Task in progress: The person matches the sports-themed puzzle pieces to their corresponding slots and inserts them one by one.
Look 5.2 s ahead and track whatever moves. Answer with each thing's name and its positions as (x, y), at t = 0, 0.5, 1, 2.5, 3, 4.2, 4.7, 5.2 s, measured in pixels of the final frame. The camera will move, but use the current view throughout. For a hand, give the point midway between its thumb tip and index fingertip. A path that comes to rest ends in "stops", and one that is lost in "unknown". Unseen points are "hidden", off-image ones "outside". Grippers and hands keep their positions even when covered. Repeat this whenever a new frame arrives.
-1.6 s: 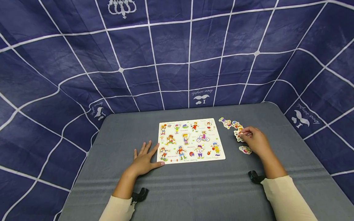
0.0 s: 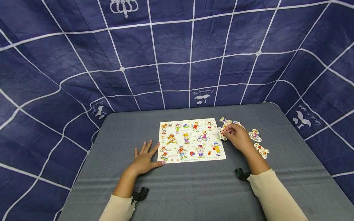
red-shirted soccer player puzzle piece: (223, 133) (216, 131) (211, 128) (195, 126) stops
right hand: (224, 133) (217, 130) (210, 128) (194, 124) (194, 126) (196, 122) (198, 121) (201, 120)

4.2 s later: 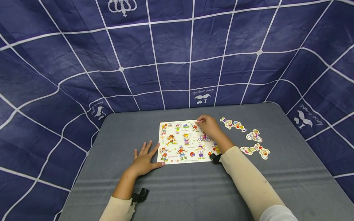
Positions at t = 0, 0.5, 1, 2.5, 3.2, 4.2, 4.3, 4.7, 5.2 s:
right hand: (196, 123) (198, 121) (201, 120) (224, 125) (237, 133) (250, 148) (250, 150) stops

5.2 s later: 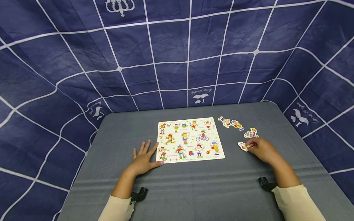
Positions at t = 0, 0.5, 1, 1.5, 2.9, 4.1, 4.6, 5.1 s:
pink-haired racket player puzzle piece: (244, 147) (244, 143) (241, 142) (236, 142) (219, 136) (197, 133) (189, 132) (183, 128)
right hand: (248, 149) (245, 146) (242, 145) (237, 144) (218, 138) (194, 134) (186, 130) (180, 127)

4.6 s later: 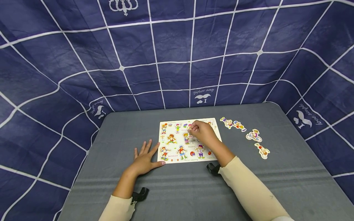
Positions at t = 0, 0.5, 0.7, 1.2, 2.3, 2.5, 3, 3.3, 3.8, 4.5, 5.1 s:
pink-haired racket player puzzle piece: (191, 132) (185, 128) (183, 127) (179, 125) stops
right hand: (188, 131) (182, 128) (180, 126) (176, 125) (175, 129) (175, 129) (175, 129) (175, 128) (177, 123) (181, 121) (190, 119)

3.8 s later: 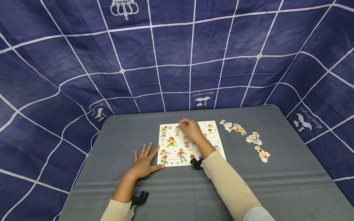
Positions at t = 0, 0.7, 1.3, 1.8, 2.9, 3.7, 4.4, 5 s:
right hand: (177, 125) (181, 124) (190, 121) (199, 119) (223, 114) (227, 123) (228, 125) (227, 122)

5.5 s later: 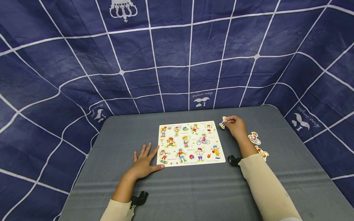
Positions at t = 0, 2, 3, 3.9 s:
puzzle piece of child in purple trousers: (225, 122) (210, 138) (200, 153) (200, 154)
right hand: (225, 121) (209, 137) (199, 152) (198, 156)

